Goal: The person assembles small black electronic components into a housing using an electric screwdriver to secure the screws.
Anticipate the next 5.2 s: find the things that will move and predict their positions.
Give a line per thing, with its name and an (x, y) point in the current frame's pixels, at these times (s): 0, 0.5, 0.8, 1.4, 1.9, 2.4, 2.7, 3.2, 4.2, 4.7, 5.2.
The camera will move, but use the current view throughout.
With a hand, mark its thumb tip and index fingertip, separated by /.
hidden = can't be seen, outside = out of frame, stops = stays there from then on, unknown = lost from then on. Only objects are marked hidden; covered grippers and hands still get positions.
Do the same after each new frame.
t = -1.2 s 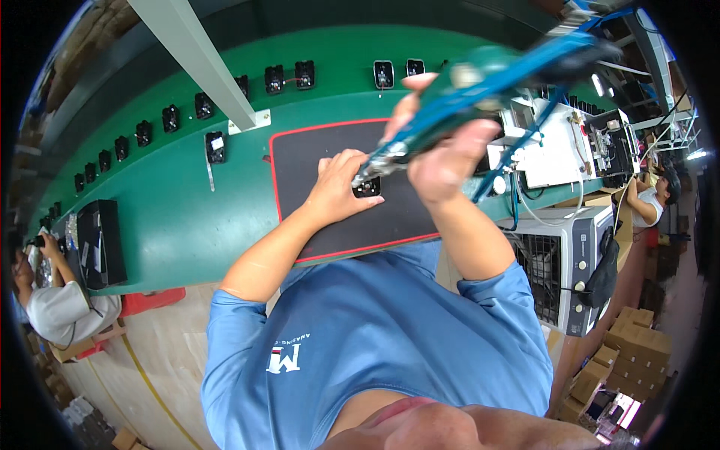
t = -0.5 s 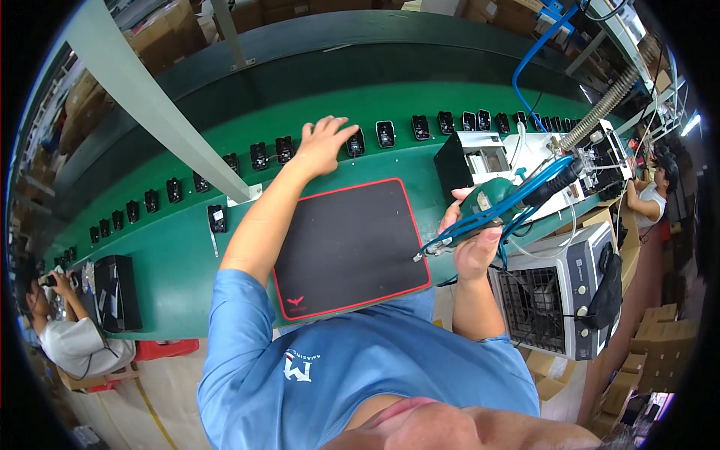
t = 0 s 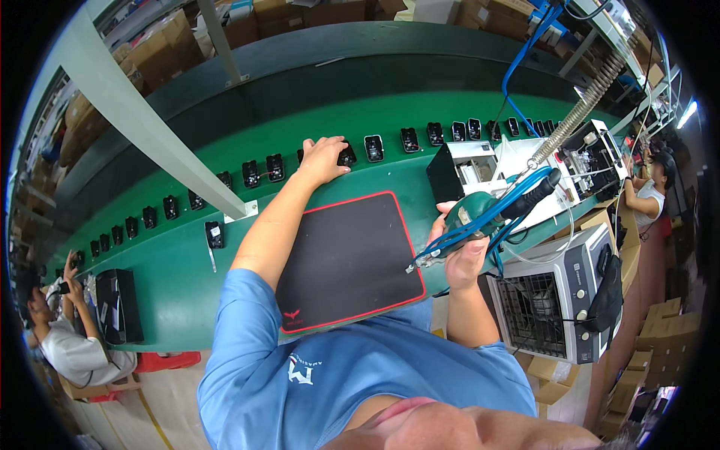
green electric screwdriver: (470, 216) (452, 214) (420, 199) (409, 198) (387, 220) (385, 217) (380, 215) (371, 212) (401, 186) (448, 214) (462, 221)
small black housing: (345, 155) (336, 189) (329, 264) (329, 270) (326, 273) (325, 271) (325, 272) (326, 277) (320, 276) (307, 167) (291, 169)
small black housing: (374, 148) (374, 148) (374, 148) (374, 148) (374, 148) (374, 148) (374, 148) (374, 148) (374, 148) (374, 148) (340, 156)
left hand: (344, 172)/(344, 146) (349, 201)/(340, 168) (354, 279)/(338, 238) (355, 283)/(341, 242) (358, 286)/(343, 243) (357, 284)/(343, 243) (357, 283)/(343, 242) (359, 286)/(344, 244) (354, 281)/(340, 242) (319, 175)/(312, 141) (349, 175)/(340, 138)
right hand: (483, 246)/(444, 202) (466, 243)/(421, 201) (431, 238)/(385, 186) (437, 242)/(367, 186) (414, 259)/(350, 205) (410, 259)/(348, 205) (416, 250)/(345, 204) (404, 245)/(335, 201) (462, 229)/(356, 161) (462, 243)/(414, 199) (471, 252)/(432, 204)

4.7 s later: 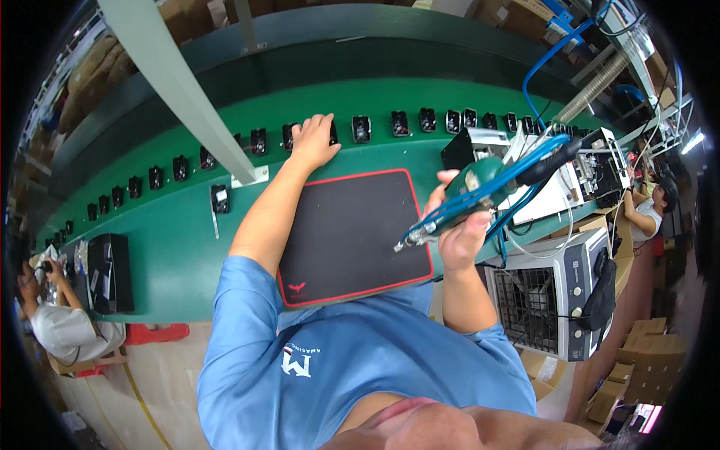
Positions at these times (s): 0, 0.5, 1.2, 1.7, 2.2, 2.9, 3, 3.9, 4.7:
green electric screwdriver: (475, 191) (485, 200) (437, 170) (429, 172) (462, 148) (412, 164) (414, 166) (496, 189) (451, 157)
small black housing: (330, 133) (312, 135) stops
small black housing: (361, 128) (362, 127) (356, 224) (353, 226) (353, 228) (350, 233) (350, 233) hidden (334, 130)
small black housing: (399, 123) (399, 123) (399, 123) (399, 123) (399, 123) (399, 123) (399, 123) (399, 123) (360, 231)
left hand: (334, 146)/(330, 111) (363, 149)/(358, 112) (370, 247)/(363, 202) (373, 246)/(365, 201) (372, 247)/(366, 204) (374, 247)/(365, 209) (374, 247)/(365, 209) (352, 139)/(352, 103) (367, 247)/(363, 206)
right hand: (489, 219)/(440, 175) (495, 230)/(455, 182) (467, 213)/(384, 150) (454, 206)/(390, 155) (508, 194)/(403, 123) (433, 200)/(373, 156) (432, 201)/(372, 159) (506, 217)/(463, 173) (481, 197)/(413, 134)

